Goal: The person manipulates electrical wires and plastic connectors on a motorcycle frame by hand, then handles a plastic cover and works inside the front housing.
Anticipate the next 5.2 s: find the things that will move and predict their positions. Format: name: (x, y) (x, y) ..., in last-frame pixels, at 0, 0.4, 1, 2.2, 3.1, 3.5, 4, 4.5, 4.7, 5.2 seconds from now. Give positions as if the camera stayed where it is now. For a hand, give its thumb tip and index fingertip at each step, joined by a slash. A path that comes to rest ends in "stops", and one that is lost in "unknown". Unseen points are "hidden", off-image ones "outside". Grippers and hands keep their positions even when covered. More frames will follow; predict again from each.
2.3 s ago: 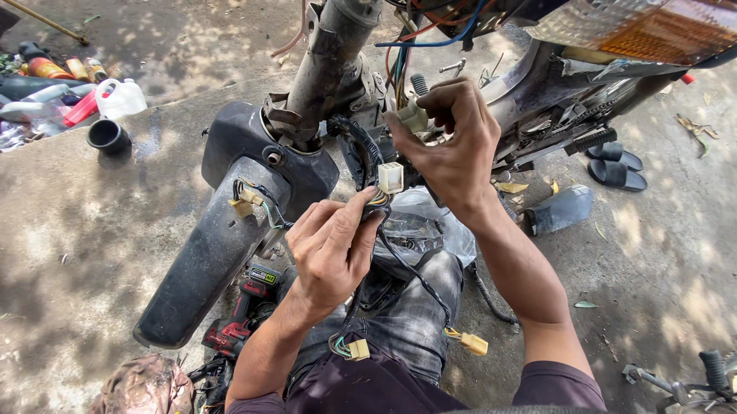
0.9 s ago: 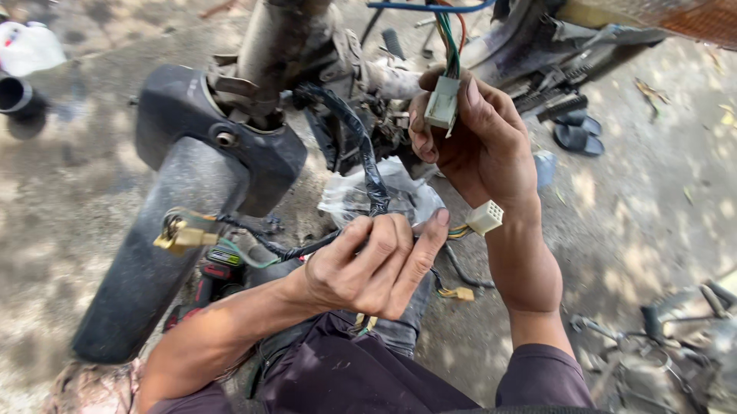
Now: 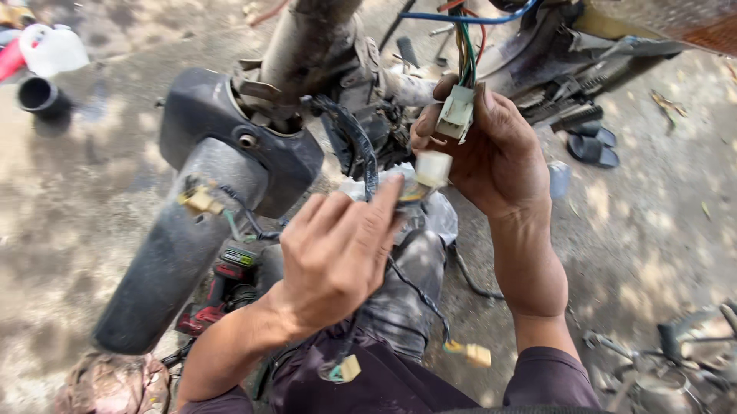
black taped wiring harness with white and yellow plugs: (371, 190) (347, 234) (362, 233) (367, 234) (352, 225) (359, 227) (357, 224) (342, 222) (351, 225) (385, 244)
pale green connector with coloured wires: (456, 112) (400, 108) (403, 107) (406, 111) (392, 95) (370, 89) (357, 68) (345, 68) (360, 73) (398, 91)
left hand: (406, 220)/(392, 172) (344, 175)/(358, 139) (361, 167)/(374, 133) (376, 157)/(384, 135) (362, 142)/(349, 95) (349, 129)/(338, 111) (338, 119)/(340, 124) (315, 148)/(324, 140) (336, 157)/(337, 124) (361, 158)/(352, 141)
right hand: (483, 104)/(440, 89) (421, 104)/(382, 84) (432, 99)/(388, 84) (432, 112)/(386, 103) (419, 67)/(414, 118) (397, 45)/(381, 111) (334, 91)/(352, 92) (315, 85)/(356, 93) (334, 99)/(356, 91) (383, 105)/(384, 102)

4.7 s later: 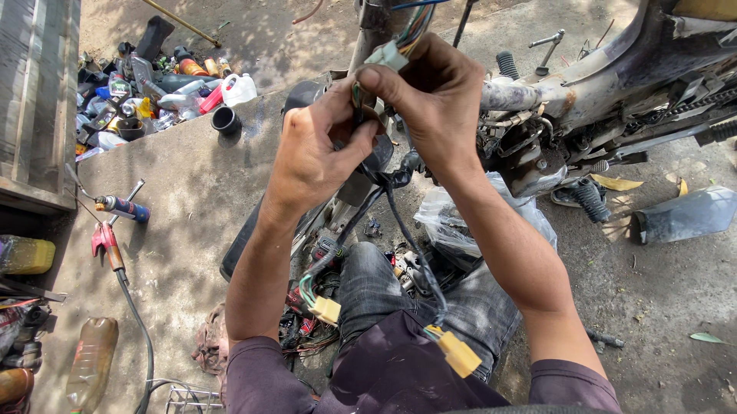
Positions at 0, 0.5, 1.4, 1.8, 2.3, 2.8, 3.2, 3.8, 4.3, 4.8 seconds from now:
black taped wiring harness with white and yellow plugs: (386, 182) (398, 186) (376, 180) (366, 179) (358, 175) (352, 182) (356, 185) (427, 173) (396, 181) (357, 182)
pale green connector with coloured wires: (388, 58) (409, 65) (382, 72) (380, 73) (372, 69) (369, 67) (368, 60) (386, 51) (390, 40) (383, 56)
left hand: (375, 125)/(378, 101) (379, 115)/(374, 103) (360, 88)/(372, 74) (355, 95)/(361, 75) (349, 84)/(364, 74) (351, 82)/(357, 103) (354, 90)/(369, 105) (376, 127)/(395, 102) (382, 120)/(386, 114) (369, 112)/(385, 114)
right hand: (361, 73)/(383, 70) (396, 75)/(407, 78) (366, 85)/(386, 63) (388, 82)/(381, 60) (448, 37)/(382, 63) (373, 86)/(370, 42) (361, 77)/(380, 53) (390, 51)/(390, 60) (380, 44)/(397, 51) (374, 34)/(416, 74)

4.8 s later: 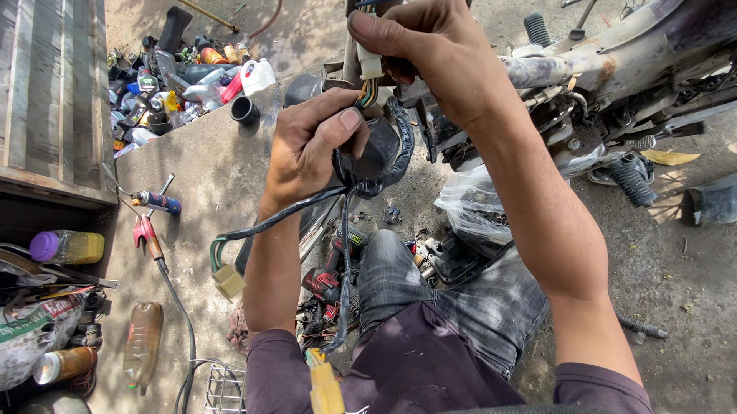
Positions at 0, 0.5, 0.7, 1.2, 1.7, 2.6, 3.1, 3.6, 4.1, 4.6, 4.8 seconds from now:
black taped wiring harness with white and yellow plugs: (349, 187) (345, 190) (347, 192) (346, 190) (345, 189) (338, 176) (374, 194) (369, 196) (387, 200) (432, 197) (436, 196)
pale green connector with coloured wires: (367, 48) (369, 54) (368, 56) (365, 53) (372, 54) (355, 31) (365, 60) (382, 75) (402, 85) (439, 90) (438, 86)
left hand: (356, 112)/(377, 111) (358, 117)/(379, 109) (362, 120)/(374, 114) (359, 114)/(377, 106) (357, 112)/(378, 107) (340, 95)/(360, 90) (363, 121)/(372, 77) (370, 104)/(363, 63) (394, 115)/(363, 91) (434, 125)/(418, 108) (435, 119)/(416, 103)
right hand: (353, 24)/(406, 65) (358, 26)/(402, 75) (361, 30)/(385, 76) (358, 25)/(385, 73) (358, 22)/(392, 71) (350, 58)/(348, 34) (378, 54)/(354, 38) (419, 61)/(379, 46) (417, 75)/(393, 60) (470, 65)/(423, 70) (467, 58)/(424, 67)

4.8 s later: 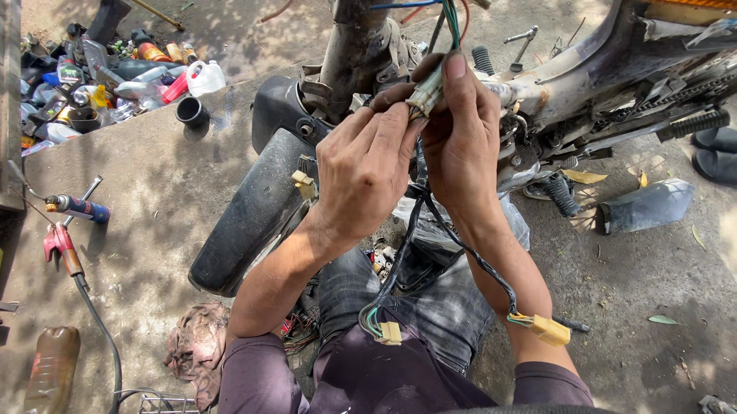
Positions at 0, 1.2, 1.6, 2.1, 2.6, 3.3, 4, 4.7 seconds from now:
black taped wiring harness with white and yellow plugs: (424, 191) (423, 201) (424, 202) (433, 192) (413, 209) (378, 212) (397, 218) (379, 220)
pale green connector with coloured wires: (430, 89) (434, 86) (438, 91) (411, 84) (380, 100) (389, 96) (418, 102) (396, 93)
left hand: (425, 119)/(408, 103) (414, 111)/(411, 93) (426, 116)/(418, 101) (400, 110)/(400, 107) (375, 138)/(391, 32) (379, 152)/(358, 51) (416, 138)/(407, 129) (392, 128)/(386, 122)
right hand: (458, 65)/(416, 70) (462, 45)/(419, 88) (465, 47)/(418, 86) (446, 49)/(383, 94) outside (729, 22)/outside (425, 55)/(407, 92) (402, 61)/(368, 77)

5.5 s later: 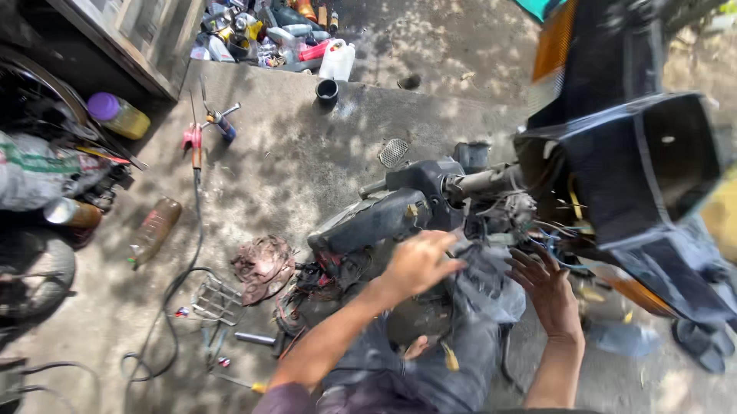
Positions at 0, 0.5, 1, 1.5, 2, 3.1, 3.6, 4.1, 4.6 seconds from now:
left hand: (462, 261)/(456, 240) outside (678, 403)/outside (648, 357)/(618, 346) (633, 357)/(604, 350) (605, 356)/(585, 353) (601, 356)/(580, 353) (579, 372)/(565, 365) (517, 403)/(508, 404)
right hand: (567, 249)/(543, 243) outside/(611, 412) (646, 412)/(656, 392) outside outside outside outside outside outside

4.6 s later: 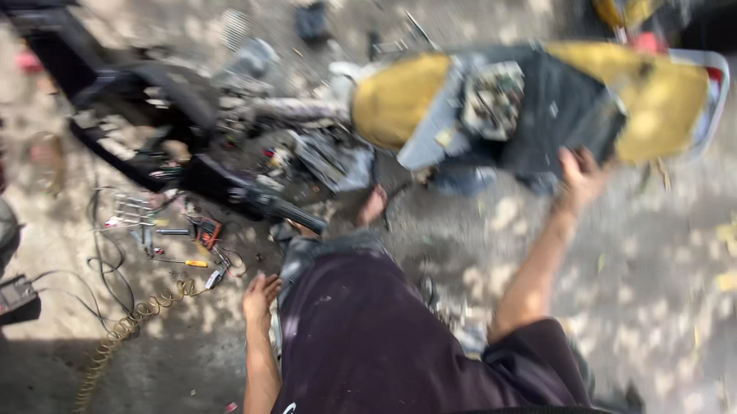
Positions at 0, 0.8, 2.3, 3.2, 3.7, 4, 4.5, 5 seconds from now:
black smartphone: (597, 132) (529, 111) (548, 125) hidden hidden hidden hidden hidden
left hand: (263, 273)/(266, 272) (264, 292)/(267, 290) (261, 206)/(237, 181) (254, 159)/(253, 159) (253, 164)/(253, 160) (251, 172)/(251, 172) (252, 167)/(257, 161) (255, 166)/(257, 162)
right hand: (561, 148)/(587, 151) (520, 155)/(558, 153) (413, 161)/(415, 152) stops

